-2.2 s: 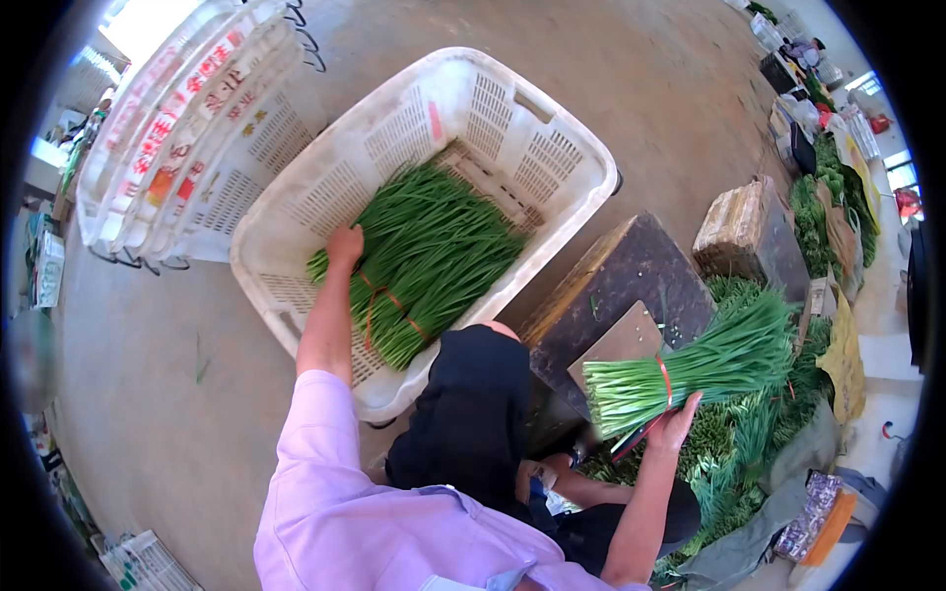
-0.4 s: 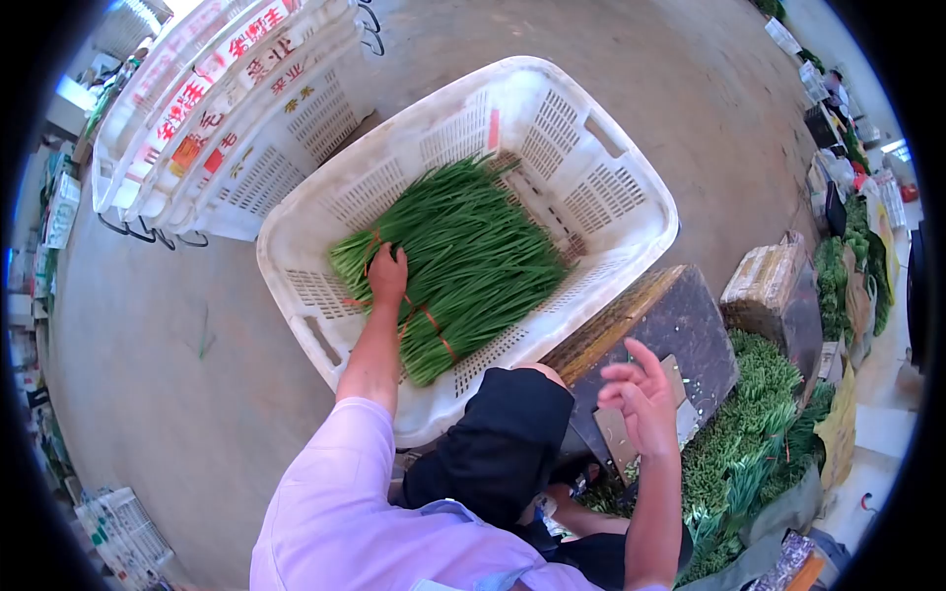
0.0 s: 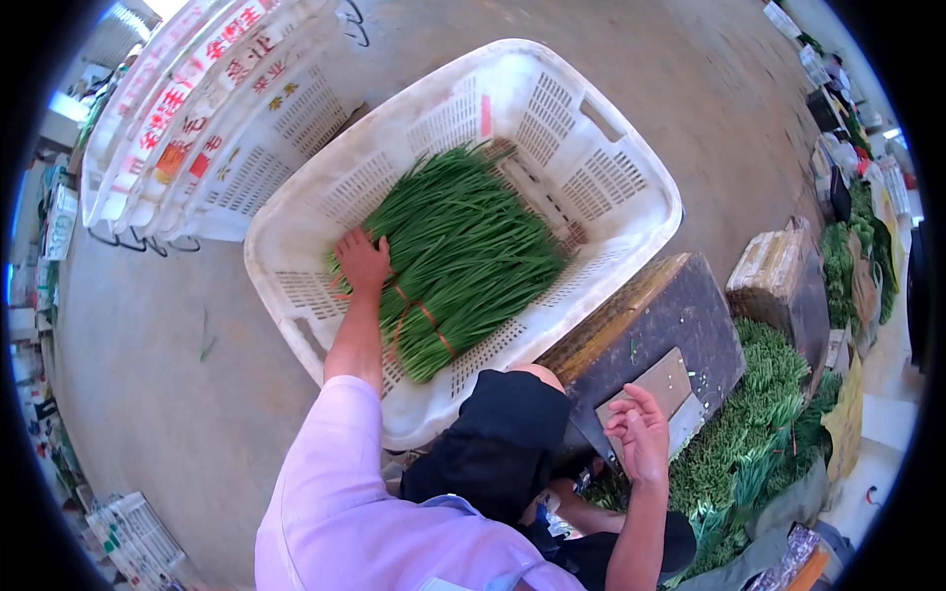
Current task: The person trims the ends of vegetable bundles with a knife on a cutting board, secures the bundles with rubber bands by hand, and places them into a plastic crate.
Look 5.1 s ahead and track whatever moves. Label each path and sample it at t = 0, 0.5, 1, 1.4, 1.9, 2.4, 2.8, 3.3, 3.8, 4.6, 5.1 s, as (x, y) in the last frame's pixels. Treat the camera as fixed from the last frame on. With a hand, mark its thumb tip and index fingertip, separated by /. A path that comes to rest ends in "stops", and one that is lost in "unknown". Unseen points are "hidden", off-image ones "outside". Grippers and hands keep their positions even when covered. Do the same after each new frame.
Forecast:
bundle of green chives with red tie: hidden hidden (713, 547) (713, 547) (728, 534) hidden (762, 558) (655, 442) (654, 433) stops
steel cleaver with black handle: (684, 426) (684, 426) (684, 426) (684, 426) (684, 426) (684, 426) (667, 434) (705, 483) (702, 476) (683, 458) (676, 427)
left hand: (380, 241)/(358, 231) (381, 234)/(366, 238) (511, 466)/(509, 455) (439, 223)/(420, 177) (504, 407)/(458, 334) (777, 584)/(827, 535) (761, 508)/(804, 458) (647, 448)/(694, 383) (651, 448)/(689, 394) (655, 435)/(673, 404) (654, 439)/(674, 412)
right hand: (629, 411)/(628, 386) (669, 468)/(670, 443) (657, 579)/(660, 578) (704, 521)/(735, 504) (711, 522)/(740, 505) (779, 582)/(821, 539) (648, 476)/(672, 461) (677, 520)/(683, 515) (677, 518)/(689, 510) (663, 491)/(663, 483) (653, 459)/(655, 452)

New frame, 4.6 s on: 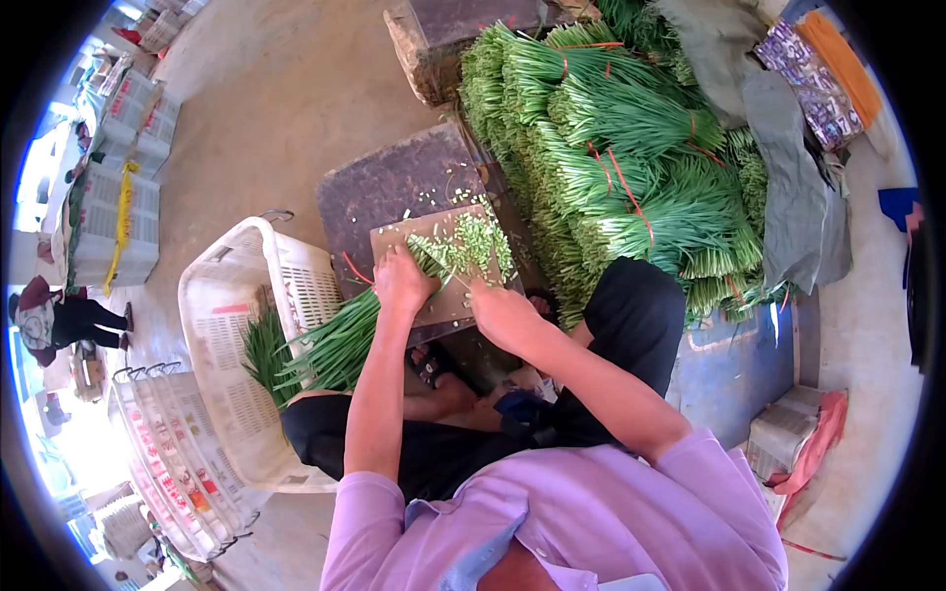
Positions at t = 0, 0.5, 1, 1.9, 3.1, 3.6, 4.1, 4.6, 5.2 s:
bundle of green chives with red tie: (359, 316) (361, 315) (370, 321) (323, 464) (367, 333) (366, 341) (383, 318) (389, 316) (374, 336)
steel cleaver with black handle: (443, 266) (431, 255) (456, 266) (463, 243) stops
left hand: (434, 279)/(403, 255) (436, 282)/(410, 256) (440, 281)/(409, 253) (426, 430)/(307, 471) (356, 329)/(378, 300) (339, 338)/(379, 305) (380, 326)/(400, 301) (406, 330)/(418, 311) (404, 331)/(403, 314)
right hand: (478, 297)/(476, 291) (461, 286)/(462, 278) (480, 301)/(491, 294) (412, 318)/(354, 388) (416, 345)/(424, 332) (431, 340)/(438, 305) (413, 346)/(412, 325) (385, 330)/(384, 321) (391, 411)/(392, 414)

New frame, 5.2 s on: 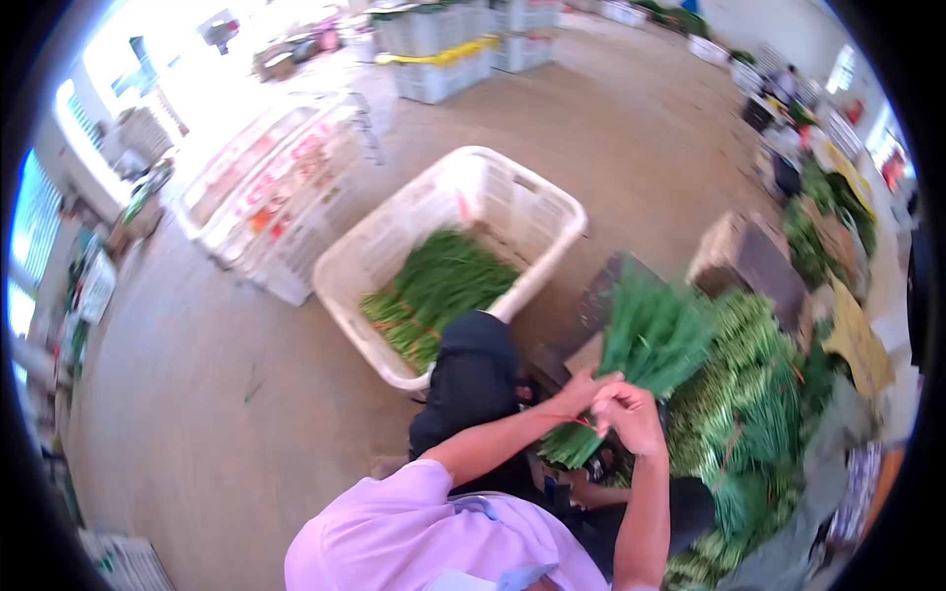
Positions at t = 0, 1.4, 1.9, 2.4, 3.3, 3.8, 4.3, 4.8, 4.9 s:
bundle of green chives with red tie: (621, 362) (612, 357) (606, 350) (619, 363) (621, 366) (619, 370) (616, 368) (595, 353) (597, 347)
left hand: (616, 379)/(614, 371) (604, 355)/(606, 350) (602, 350)/(605, 344) (613, 374)/(611, 362) (615, 384)/(615, 372) (615, 386)/(614, 375) (616, 388)/(612, 373) (590, 343)/(597, 341) (593, 338)/(601, 336)
right hand: (599, 403)/(596, 405) (620, 391)/(629, 388) (577, 437)/(574, 431) (640, 355)/(643, 343) (673, 328)/(667, 333) (635, 345)/(630, 350) (632, 306)/(628, 310) (667, 439)/(662, 430) (651, 428)/(679, 397)

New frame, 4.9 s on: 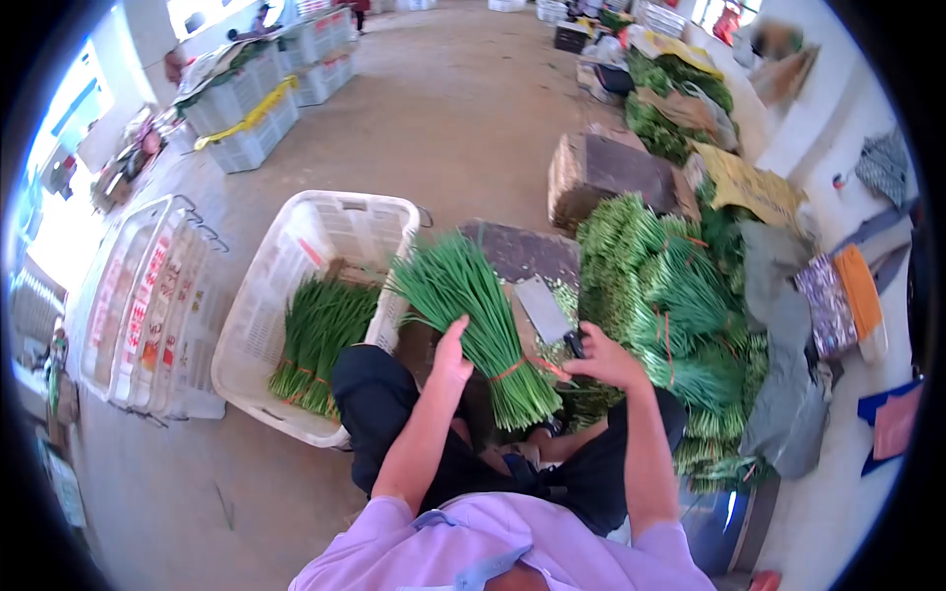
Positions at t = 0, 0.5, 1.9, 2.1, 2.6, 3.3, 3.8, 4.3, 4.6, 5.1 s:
bundle of green chives with red tie: (476, 322) (516, 320) (480, 322) (479, 324) (472, 322) (511, 326) (512, 325) (515, 326) (515, 332) (519, 334)
left hand: (466, 316)/(475, 310) (495, 326)/(499, 323) (468, 319)/(473, 315) (467, 318)/(473, 314) (457, 313)/(465, 308) (497, 329)/(493, 311) (511, 345)/(512, 332) (515, 352)/(518, 340) (518, 354)/(520, 337) (519, 356)/(522, 345)
right hand: (565, 368)/(581, 325) (514, 353)/(524, 325) (493, 350)/(505, 347) (494, 346)/(503, 345) (505, 373)/(511, 367) (524, 330)/(530, 313) (552, 307)/(579, 291) (525, 304)/(527, 295) (523, 308)/(522, 297) (524, 310)/(523, 309)

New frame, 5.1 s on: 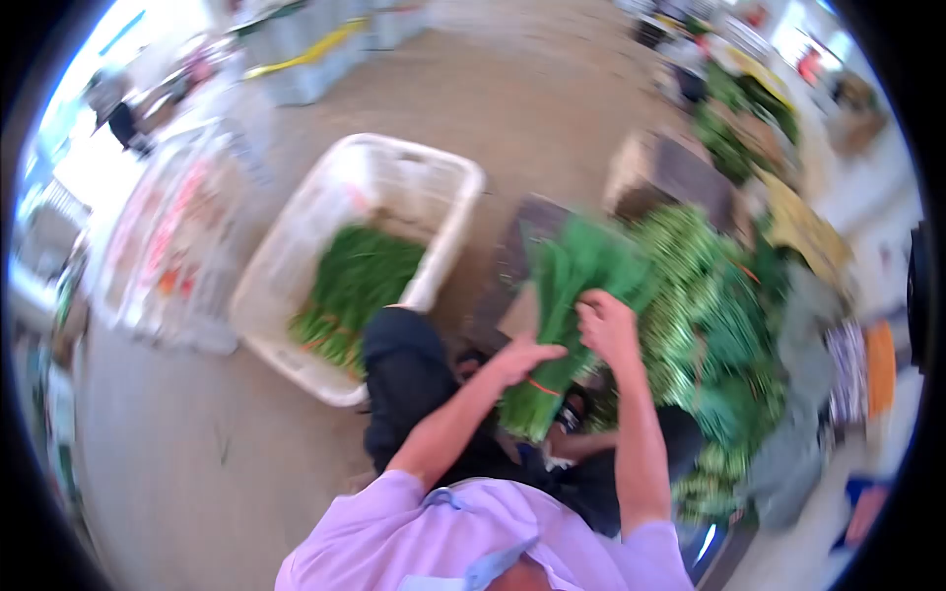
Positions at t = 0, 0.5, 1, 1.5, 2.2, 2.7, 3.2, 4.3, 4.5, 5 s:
bundle of green chives with red tie: (566, 328) (568, 326) (559, 329) (561, 313) (534, 304) (536, 309) (537, 312) (526, 308) (521, 306) (541, 313)
left hand: (562, 351)/(566, 339) (564, 353)/(570, 339) (562, 351)/(563, 334) (559, 337)/(557, 336) (529, 321)/(532, 316) (511, 310)/(524, 306) (513, 312)/(526, 308) (504, 308)/(514, 306) (499, 304)/(513, 299) (514, 312)/(527, 308)
right hand: (581, 307)/(580, 305) (585, 317)/(587, 305) (590, 300)/(587, 301) (564, 322)/(596, 306) (541, 317)/(566, 292) (555, 327)/(579, 305) (570, 321)/(571, 311) (526, 357)/(529, 357) (525, 418)/(520, 415) (557, 319)/(556, 308)

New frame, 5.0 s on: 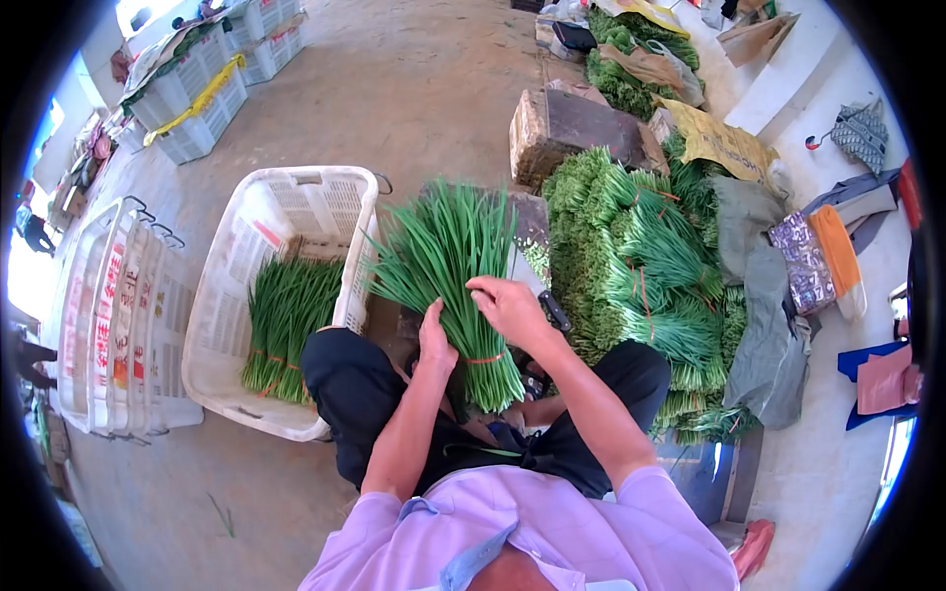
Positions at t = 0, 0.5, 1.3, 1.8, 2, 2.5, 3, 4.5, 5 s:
bundle of green chives with red tie: (466, 293) (478, 294) (480, 292) (449, 294) (445, 293) (466, 295) (466, 298) (268, 330) (326, 255)
left hand: (438, 300)/(451, 292) (470, 319)/(476, 294) (471, 309)/(474, 292) (426, 294)/(444, 279) (418, 296)/(438, 280) (451, 297)/(440, 283) (454, 305)/(455, 296) (270, 343)/(231, 296) (343, 259)/(330, 258)
right hand: (478, 294)/(474, 284) (472, 303)/(472, 290) (483, 275)/(488, 269) (580, 310)/(573, 320) (547, 320)/(545, 315) (476, 307)/(483, 291) (494, 318)/(504, 295) (436, 307)/(409, 335) (639, 295)/(638, 293)

